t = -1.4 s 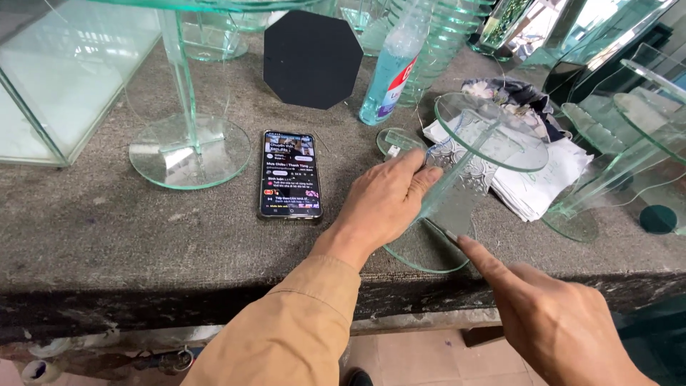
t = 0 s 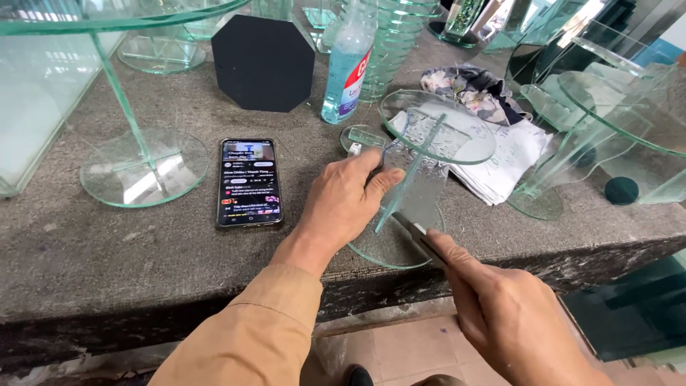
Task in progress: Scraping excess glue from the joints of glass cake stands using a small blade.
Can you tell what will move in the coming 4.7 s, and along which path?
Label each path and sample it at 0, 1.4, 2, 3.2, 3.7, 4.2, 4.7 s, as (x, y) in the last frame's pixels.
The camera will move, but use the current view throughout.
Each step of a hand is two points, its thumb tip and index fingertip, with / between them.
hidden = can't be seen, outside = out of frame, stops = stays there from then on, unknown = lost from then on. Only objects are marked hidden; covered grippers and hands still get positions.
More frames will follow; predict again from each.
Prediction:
small metal scraper blade: (418, 236) (416, 235) (407, 254) (409, 248) (407, 239) (409, 241) (407, 236)
right hand: (451, 281)/(429, 233) (454, 287)/(432, 234) (452, 303)/(429, 247) (454, 285)/(431, 242) (452, 284)/(431, 243) (451, 283)/(431, 243) (448, 282)/(425, 245)

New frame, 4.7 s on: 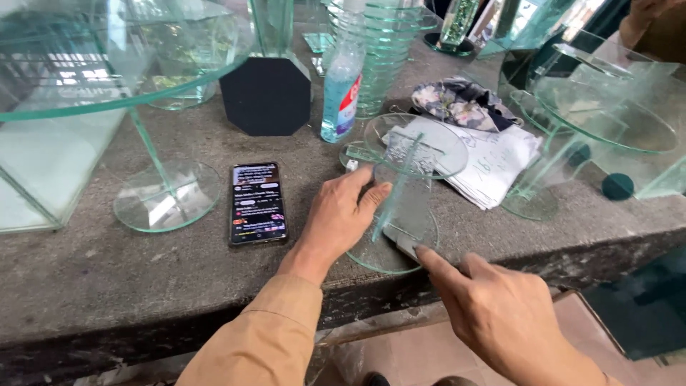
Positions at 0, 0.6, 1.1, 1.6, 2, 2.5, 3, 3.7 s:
small metal scraper blade: (405, 244) (403, 248) (415, 249) (429, 256) (427, 249) (428, 250) (426, 249) (461, 258)
left hand: (391, 185)/(366, 199) (391, 187)/(366, 199) (395, 195)/(360, 211) (393, 200)/(363, 211) (392, 202)/(364, 211) (394, 202)/(366, 210) (394, 202)/(360, 215) (392, 204)/(361, 216)
right hand: (445, 286)/(422, 253) (441, 291)/(421, 255) (439, 288)/(434, 258) (456, 298)/(449, 260) (450, 283)/(455, 272) (449, 277)/(456, 273) (449, 278)/(448, 279) (482, 288)/(482, 275)

